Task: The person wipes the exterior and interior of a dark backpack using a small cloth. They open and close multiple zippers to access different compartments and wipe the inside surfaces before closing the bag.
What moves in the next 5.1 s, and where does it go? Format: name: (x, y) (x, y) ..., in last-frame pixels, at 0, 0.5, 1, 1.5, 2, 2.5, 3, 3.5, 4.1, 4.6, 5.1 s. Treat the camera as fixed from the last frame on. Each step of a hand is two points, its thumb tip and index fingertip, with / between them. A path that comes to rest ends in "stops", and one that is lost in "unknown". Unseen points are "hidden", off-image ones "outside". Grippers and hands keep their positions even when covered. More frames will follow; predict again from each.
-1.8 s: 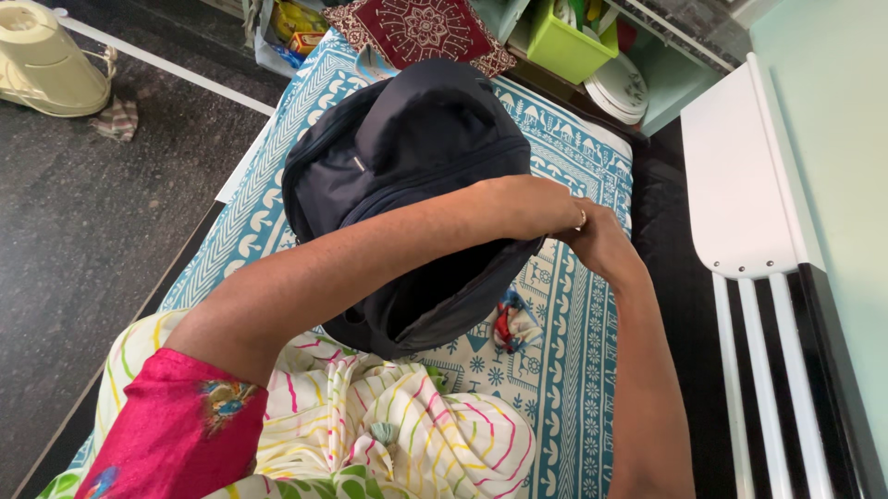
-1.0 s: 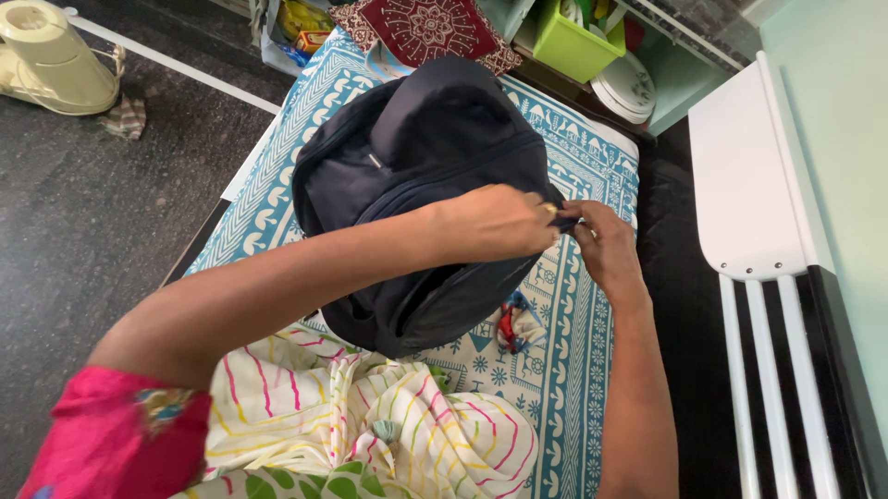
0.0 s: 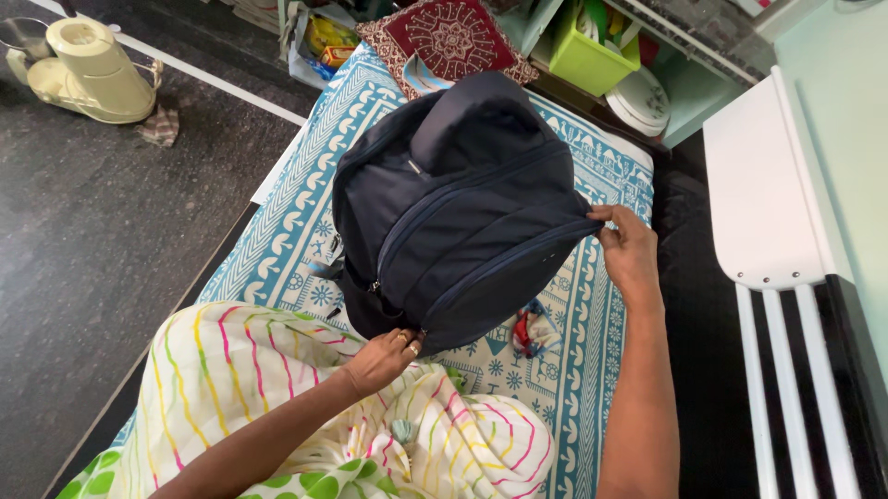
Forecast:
dark navy backpack: (458, 215) (456, 219) (467, 223) (472, 230) (471, 232) (470, 234) (478, 229) (476, 234) (471, 234) (467, 236) (463, 229)
left hand: (408, 354)/(422, 336) (430, 129)/(395, 64) (444, 141)/(421, 130) (447, 151)/(428, 165) (443, 152)/(437, 168) (441, 156)/(435, 171) (444, 155)/(436, 171) (444, 159)/(434, 174) (444, 158)/(433, 173) (447, 159)/(431, 168) (484, 270)/(476, 243)
right hand: (605, 233)/(595, 213) (600, 242)/(589, 219) (400, 350)/(389, 327) (392, 322)/(396, 306) (391, 327)/(395, 314) (399, 341)/(393, 320) (408, 331)/(399, 308) (391, 327)/(395, 317) (414, 301)/(420, 286) (528, 198)/(532, 199) (527, 220)/(526, 216)

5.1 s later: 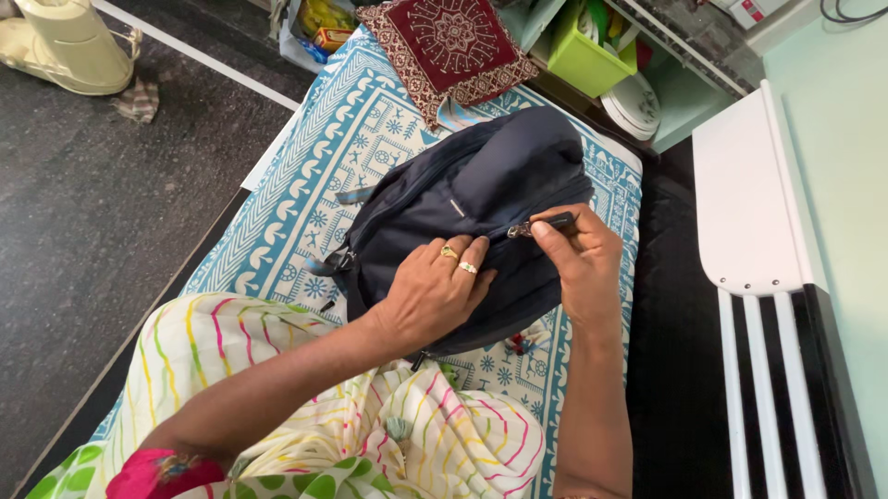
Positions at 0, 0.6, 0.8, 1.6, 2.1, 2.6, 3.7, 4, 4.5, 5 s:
dark navy backpack: (472, 230) (473, 232) (471, 232) (472, 233) (470, 233) (478, 251) (469, 257) (474, 256) stops
left hand: (492, 273)/(486, 245) (502, 340)/(516, 318) (511, 361)/(527, 342) (466, 204)/(458, 111) (467, 189)/(436, 136) (463, 204)/(439, 156) (469, 226)/(446, 170) (469, 229)/(449, 169) (470, 224)/(447, 160) (574, 229)/(588, 215)
right hand: (537, 224)/(536, 220) (609, 184)/(617, 190) (599, 187)/(609, 191) (606, 196)/(611, 193) (586, 213)/(591, 196) (588, 251)/(580, 249) (536, 253)/(537, 233) (598, 228)/(604, 208) (592, 212)/(586, 209) (618, 202)/(622, 206)

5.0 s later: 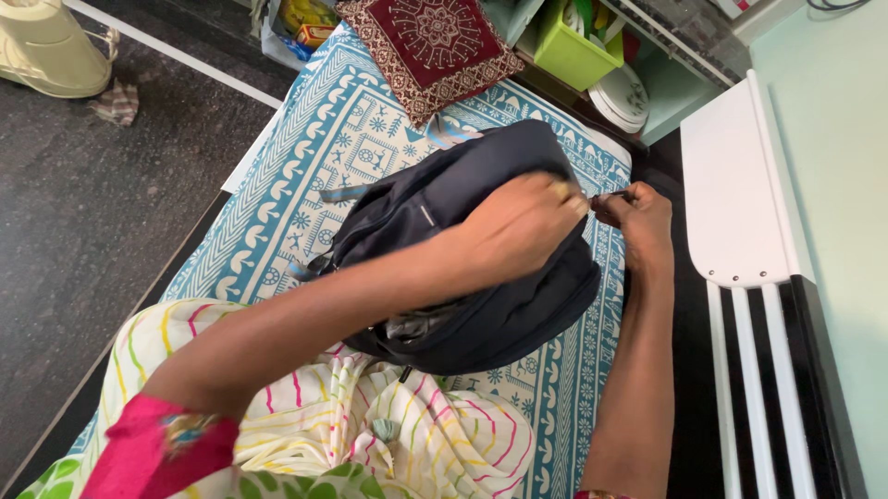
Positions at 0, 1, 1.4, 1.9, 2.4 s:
left hand: (560, 226)/(574, 211) (592, 204)/(599, 199) (555, 240)/(554, 236) (401, 349)/(417, 332) (422, 334)/(424, 333)
right hand: (605, 198)/(609, 201) (577, 210)/(577, 204) (593, 205)/(588, 195) (601, 211)/(595, 196) (520, 282)/(511, 250)

